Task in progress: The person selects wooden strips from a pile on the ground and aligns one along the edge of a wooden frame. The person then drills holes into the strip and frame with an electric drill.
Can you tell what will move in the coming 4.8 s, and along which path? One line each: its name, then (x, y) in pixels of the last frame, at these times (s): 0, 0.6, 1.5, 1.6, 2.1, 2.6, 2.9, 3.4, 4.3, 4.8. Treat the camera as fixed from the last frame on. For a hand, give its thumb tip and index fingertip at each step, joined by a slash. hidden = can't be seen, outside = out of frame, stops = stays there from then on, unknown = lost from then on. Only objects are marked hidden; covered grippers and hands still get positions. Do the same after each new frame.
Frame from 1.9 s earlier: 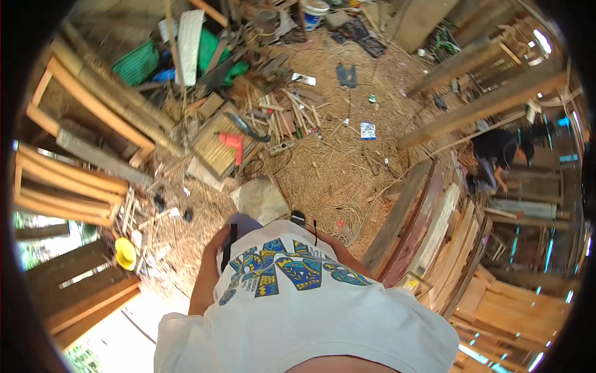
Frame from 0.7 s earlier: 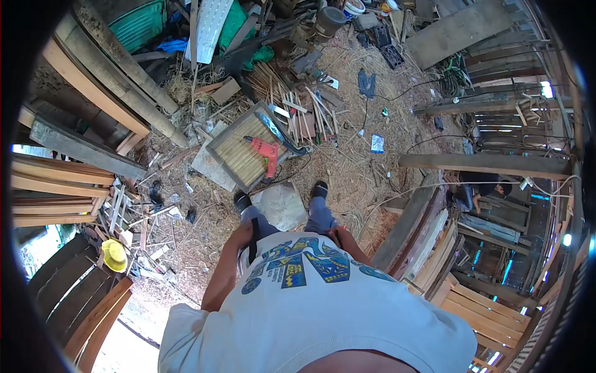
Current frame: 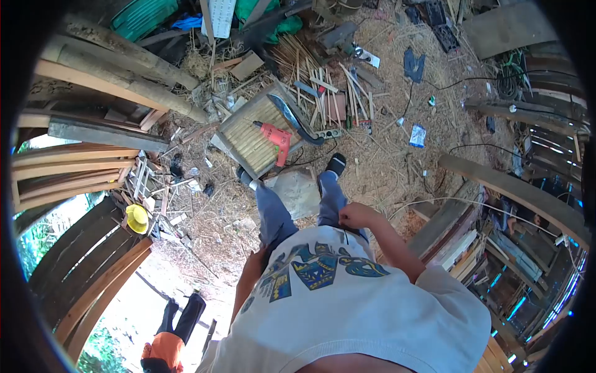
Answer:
black-handled machete: (293, 119) (293, 119) (293, 116) (298, 116) (330, 114) (316, 116) (313, 116) (308, 122) stops
left hand: (270, 259)/(269, 245) (236, 212)/(236, 199) (257, 194)/(257, 191) (258, 191)/(259, 188) (268, 193)/(269, 188) (278, 171)/(282, 156) (281, 161)/(283, 144) (287, 161)/(292, 142) (287, 166)/(293, 153) (298, 162)/(297, 150)
right hand: (339, 224)/(343, 222) (309, 149)/(311, 136) (305, 142)/(311, 135) (308, 143)/(315, 137) (335, 132)/(344, 129) (325, 131)/(331, 126) (322, 133)/(328, 128) (318, 131)/(320, 129) (332, 111)/(335, 105) (335, 107)/(334, 106)

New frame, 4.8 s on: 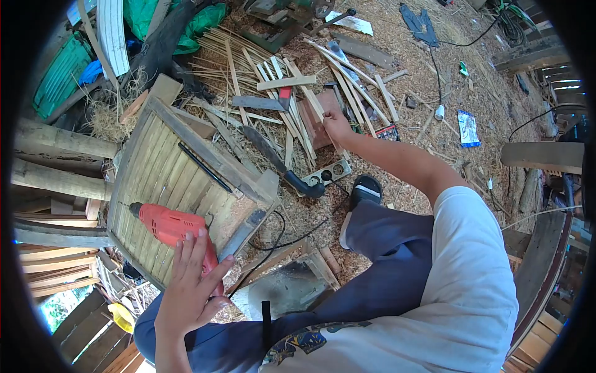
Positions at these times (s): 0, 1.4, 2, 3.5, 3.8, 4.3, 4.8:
thin wooden strip: (316, 106) (327, 116) (320, 126) stops
thin wooden strip: (306, 96) (306, 96) (318, 107) (315, 109) (326, 95) stops
left hand: (236, 302)/(230, 260) (228, 284)/(228, 255) (220, 287)/(219, 258) (221, 281)/(215, 254) (217, 279)/(212, 252) (212, 282)/(206, 255) (212, 285)/(206, 256)
right hand: (323, 120)/(320, 118) (326, 119)/(322, 126) (328, 127)/(328, 128) (327, 127)/(331, 128) (341, 118)/(342, 116) (314, 134)/(311, 126) (306, 138)/(299, 134)

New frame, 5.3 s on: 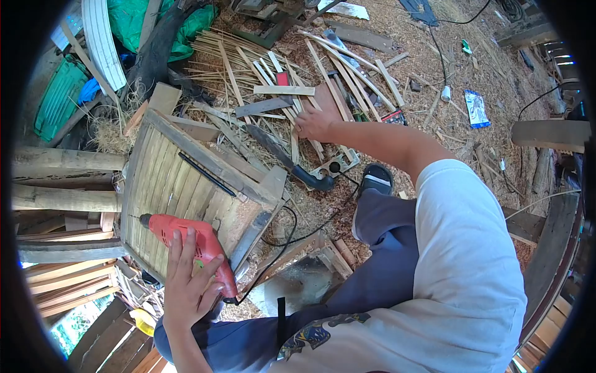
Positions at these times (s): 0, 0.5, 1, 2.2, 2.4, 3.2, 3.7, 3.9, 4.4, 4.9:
try square with red handle: (276, 104) (276, 104) (274, 104) (318, 73) stops
pair of thin wooden strips: hidden hidden hidden (285, 57) (267, 70) (224, 75) (167, 63) (118, 120) (120, 198) (128, 200)
short flat wooden slat: (284, 90) (284, 90) (284, 90) (300, 66) (297, 68) (297, 68) (297, 68) hidden hidden hidden
left hand: (224, 285)/(217, 259) (223, 283)/(216, 259) (198, 281)/(194, 256) (200, 265)/(197, 244) (199, 270)/(196, 248) (181, 285)/(172, 262) (150, 297)/(137, 278) (94, 311)/(85, 296) (112, 256)/(89, 240) (126, 248)/(114, 234)
right hand: (307, 137)/(303, 131) (307, 138)/(299, 136) (295, 125)/(292, 121) (309, 90)/(306, 91) (286, 114)/(287, 112) (237, 107)/(245, 101) (205, 90)/(208, 94) (178, 110)/(175, 103) (137, 166)/(131, 159) (152, 155)/(135, 156)

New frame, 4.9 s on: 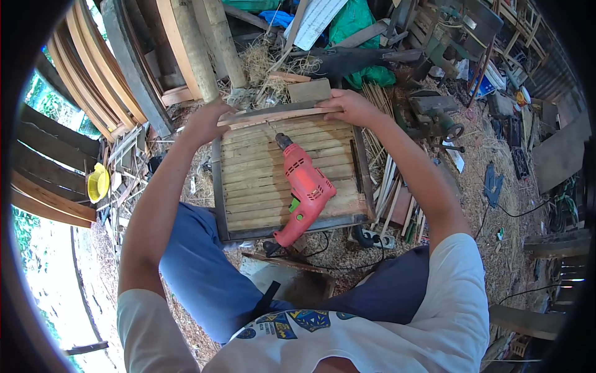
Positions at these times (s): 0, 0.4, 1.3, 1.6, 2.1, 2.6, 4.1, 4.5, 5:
pair of thin wooden strips: (278, 115) (283, 115) (284, 121) (284, 117) (297, 113) (286, 115) (292, 113) (321, 114) (321, 114)
left hand: (227, 130)/(232, 112) (236, 129)/(235, 121) (236, 134)/(237, 128) (236, 131)/(235, 129) (236, 134)/(239, 122) (219, 139)/(225, 120) (240, 130)/(241, 118) (304, 158)/(314, 146) (335, 181)/(342, 172)
right hand: (326, 118)/(316, 105) (330, 114)/(330, 105) (333, 117)/(332, 112) (330, 107)/(329, 104) (361, 103)/(362, 98) (348, 115)/(346, 100) (367, 109)/(368, 97) (409, 164)/(409, 163) (382, 212)/(388, 214)

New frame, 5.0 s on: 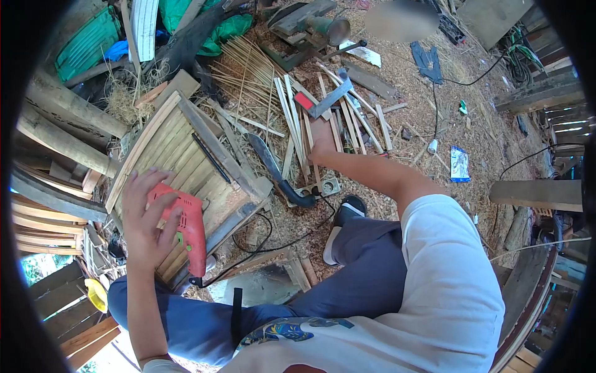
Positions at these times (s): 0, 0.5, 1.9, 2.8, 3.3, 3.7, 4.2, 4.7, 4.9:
red electric drill: (184, 211) (184, 211) (184, 211) (184, 211) (184, 211) (185, 207) (184, 205) (176, 191) (177, 189)
thin wooden strip: (312, 149) (312, 149) (286, 118) (140, 193) (131, 225) (126, 211) (115, 199) (106, 189) (100, 182)
left hand: (174, 210)/(171, 198) (169, 197)/(167, 191) (217, 219)/(213, 208) (118, 255)/(89, 231) (116, 260)/(119, 255) (110, 249)/(112, 242) (105, 238)/(106, 229) (100, 234)/(98, 227) (97, 231)/(95, 227)
right hand: (308, 159)/(316, 156) (318, 160)/(315, 158) (311, 143)/(315, 134) (224, 169)/(218, 151) (216, 232)/(217, 199) (194, 237)/(203, 222) (187, 236)/(191, 221) (175, 222)/(171, 206) (178, 217)/(174, 208)

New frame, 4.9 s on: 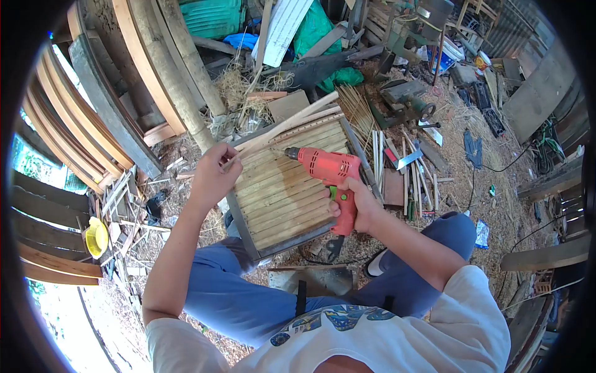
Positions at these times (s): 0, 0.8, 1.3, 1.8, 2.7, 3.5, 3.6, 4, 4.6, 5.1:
red electric drill: (334, 169) (453, 158) (452, 167) (445, 171) (445, 193) (434, 205) (432, 206) (426, 204) stops
thin wooden strip: (282, 126) (326, 207) (333, 211) (326, 215) (313, 221) (311, 221) stops
left hand: (238, 162)/(232, 157) (292, 218)/(290, 211) (309, 224)/(309, 215) (298, 229)/(299, 223) (360, 204)/(358, 200) stops
right hand: (338, 186)/(324, 181) (450, 181)/(443, 164) (451, 191)/(446, 172) (446, 197)/(440, 180) (456, 219)/(451, 186) (446, 219)/(451, 194) (445, 219)/(450, 193) (436, 215)/(442, 189) stops

